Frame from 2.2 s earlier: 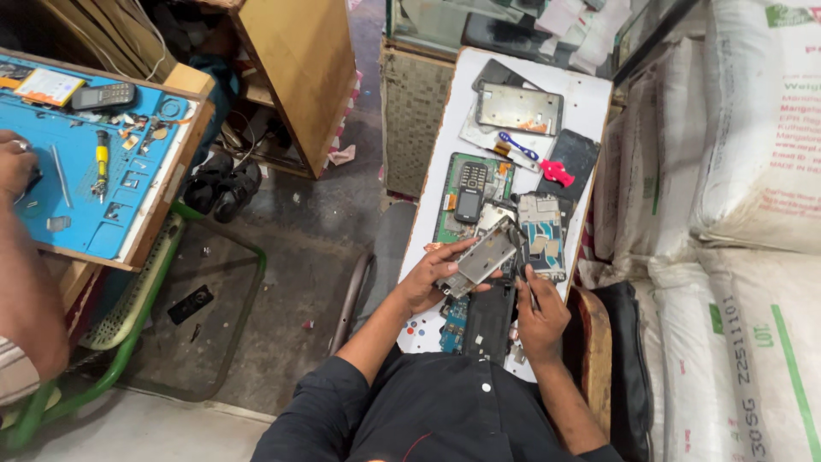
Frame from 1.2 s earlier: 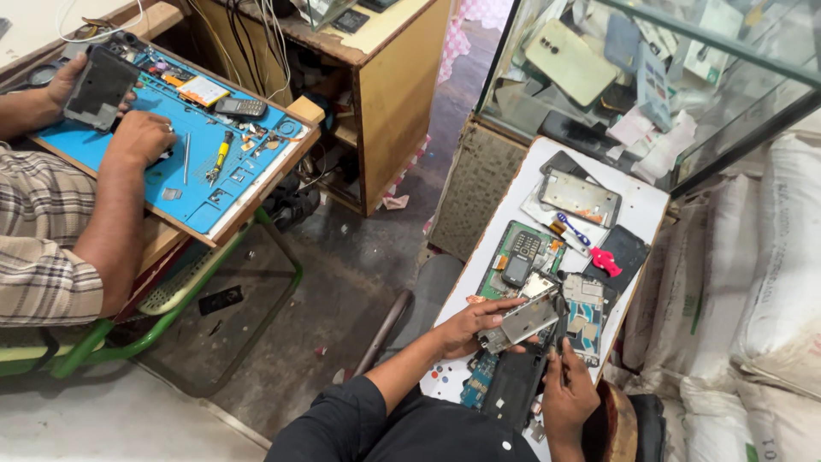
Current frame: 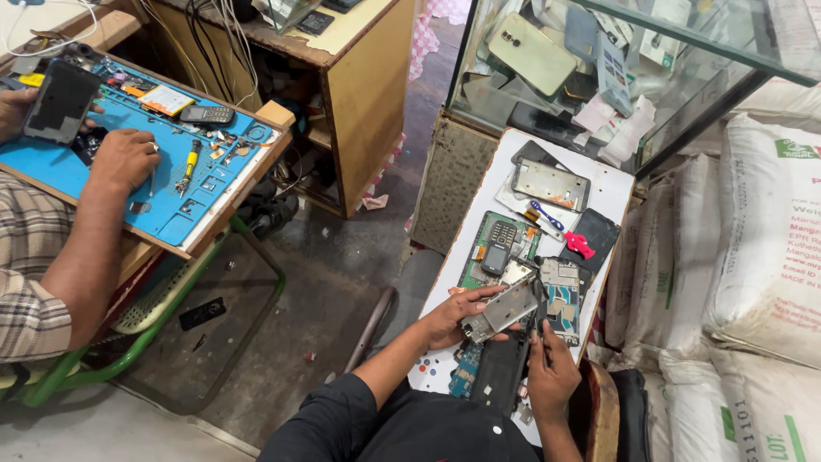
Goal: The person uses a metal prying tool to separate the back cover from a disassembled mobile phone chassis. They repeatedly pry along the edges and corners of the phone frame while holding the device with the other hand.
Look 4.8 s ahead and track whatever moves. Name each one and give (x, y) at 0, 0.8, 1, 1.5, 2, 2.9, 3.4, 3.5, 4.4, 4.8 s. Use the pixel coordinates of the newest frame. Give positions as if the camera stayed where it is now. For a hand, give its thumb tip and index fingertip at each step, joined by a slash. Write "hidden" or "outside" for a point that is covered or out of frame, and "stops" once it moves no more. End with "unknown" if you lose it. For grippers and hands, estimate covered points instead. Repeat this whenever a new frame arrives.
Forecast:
gray metal phone frame: (500, 311) (504, 310) (505, 310) (502, 308) (502, 312) (502, 313) (499, 318) (497, 318) (498, 325) (487, 324)
metal prying tool: (540, 329) (547, 323) (549, 321) (547, 320) (543, 327) (544, 328) (537, 333) (535, 334) (535, 335) (523, 330)
left hand: (485, 304)/(508, 288) (488, 302)/(512, 288) (487, 303)/(511, 288) (484, 301)/(512, 287) (481, 303)/(509, 289) (482, 302)/(507, 291) (485, 308)/(509, 293) (485, 308)/(509, 293) (486, 325)/(507, 298) (483, 302)/(500, 301)

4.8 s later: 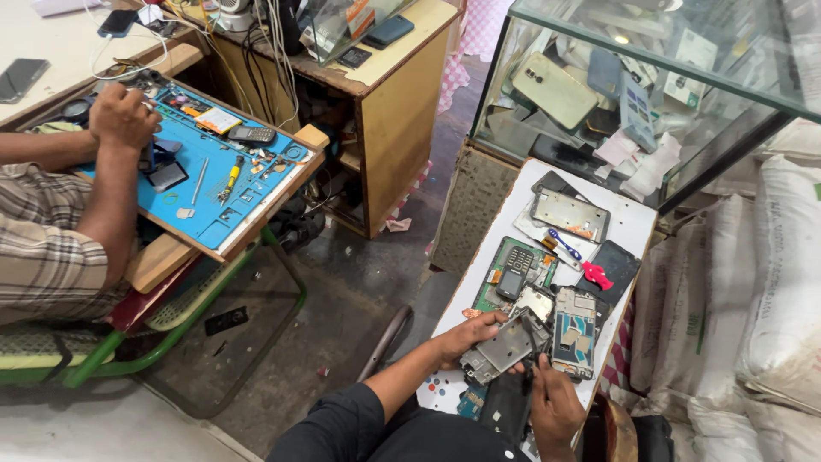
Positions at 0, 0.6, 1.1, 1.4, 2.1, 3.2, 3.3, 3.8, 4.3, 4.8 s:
gray metal phone frame: (499, 350) (497, 349) (499, 348) (499, 351) (498, 350) (513, 359) stops
left hand: (496, 327)/(514, 328) (496, 323)/(520, 325) (496, 325)/(522, 327) (496, 325)/(522, 329) (498, 327)/(522, 332) (503, 359)/(519, 332) stops

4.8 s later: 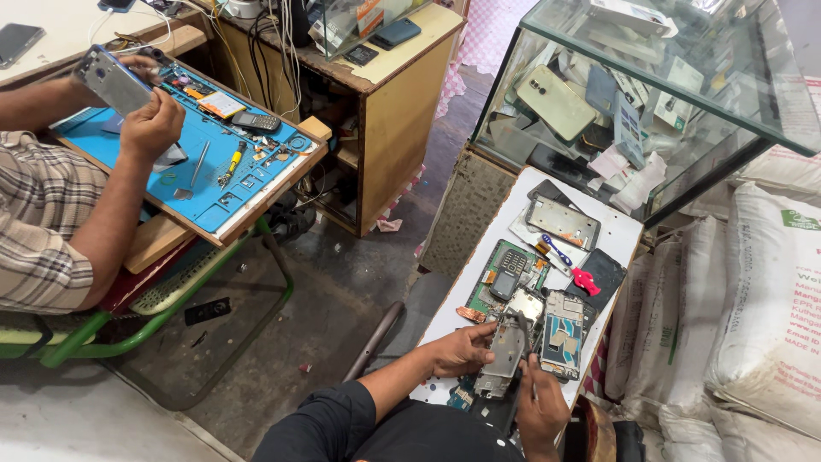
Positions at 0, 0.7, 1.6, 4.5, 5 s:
metal prying tool: (529, 354) (536, 358) (539, 361) hidden (508, 353)
left hand: (493, 357)/(514, 328) (495, 357)/(511, 327) (495, 356)/(513, 329) (497, 330)/(521, 356) (485, 332)/(510, 347)
right hand: (526, 370)/(533, 354) (534, 367)/(541, 352) (534, 368)/(542, 354) (545, 406)/(561, 376) (507, 387)/(510, 355)

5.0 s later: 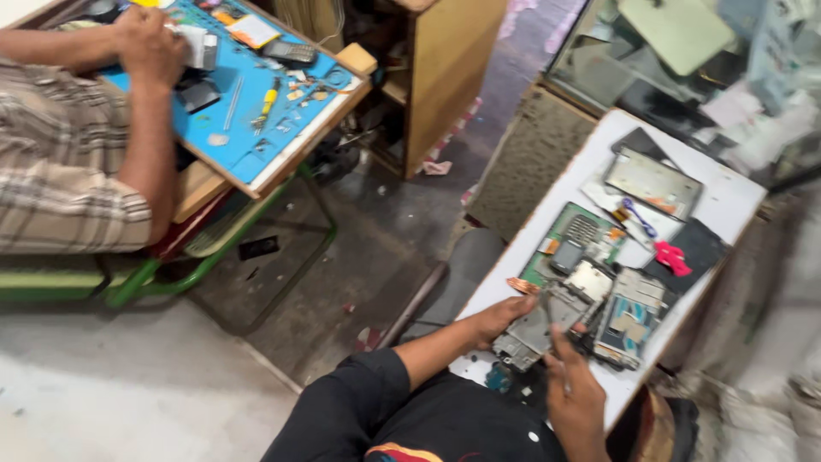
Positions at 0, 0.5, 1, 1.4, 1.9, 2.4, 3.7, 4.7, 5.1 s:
gray metal phone frame: (541, 327) (538, 336) (568, 344) (562, 346) (553, 325) (524, 300) (486, 277) (494, 283) (539, 331)
metal prying tool: (554, 327) (561, 322) (599, 338) (585, 335) (545, 335) (522, 336) (512, 336) (564, 347) (569, 360)
left hand: (528, 301)/(555, 316) (534, 301)/(557, 317) (575, 321)/(596, 321) (571, 317)/(591, 317) (545, 309)/(562, 272) (494, 269)/(536, 255) (474, 240)/(500, 243) (487, 248)/(511, 256) (539, 294)/(560, 304)
right hand: (549, 362)/(556, 330) (560, 353)/(566, 324) (594, 362)/(608, 340) (579, 363)/(592, 338) (550, 369)/(557, 341) (538, 370)/(540, 341) (528, 370)/(527, 342) (556, 358)/(568, 333) (549, 360)/(547, 348)

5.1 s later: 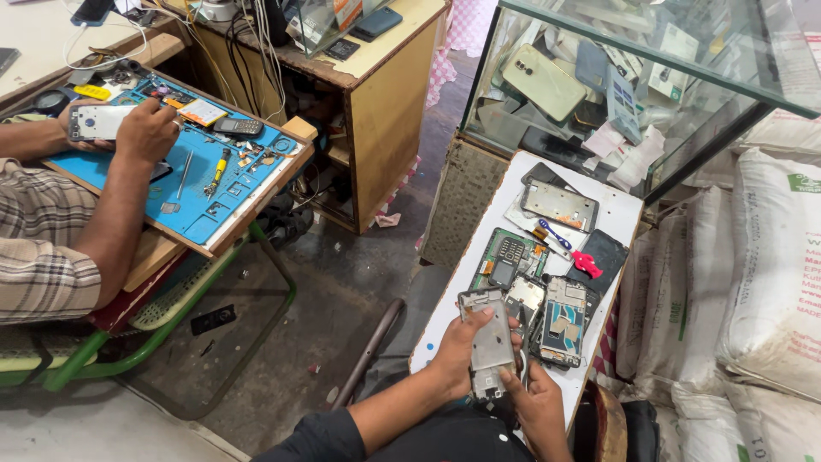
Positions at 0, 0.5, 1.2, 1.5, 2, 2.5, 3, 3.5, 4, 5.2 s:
gray metal phone frame: (489, 341) (502, 329) (488, 307) (497, 314) (493, 316) (489, 311) (480, 297) (499, 288) (502, 275) (488, 277)
metal prying tool: (523, 370) (536, 364) (506, 364) (495, 379) (496, 379) (494, 369) (505, 357) (517, 352) (510, 350) (522, 341)
left hand: (484, 307)/(504, 315) (501, 317)/(525, 329) (478, 294)/(513, 304) (465, 294)/(523, 314) (457, 292)/(520, 313) (456, 291)/(517, 310) (447, 281)/(507, 294) (464, 271)/(527, 284) (461, 264)/(529, 274) (451, 266)/(516, 273)
right hand: (505, 372)/(504, 363) (523, 364)/(511, 364) (519, 380)/(508, 390) (513, 391)/(509, 402) (509, 389)/(511, 391) (514, 381)/(514, 373) (511, 373)/(515, 364) (527, 362)/(534, 351) (527, 358)/(533, 347) (531, 355)/(538, 346)

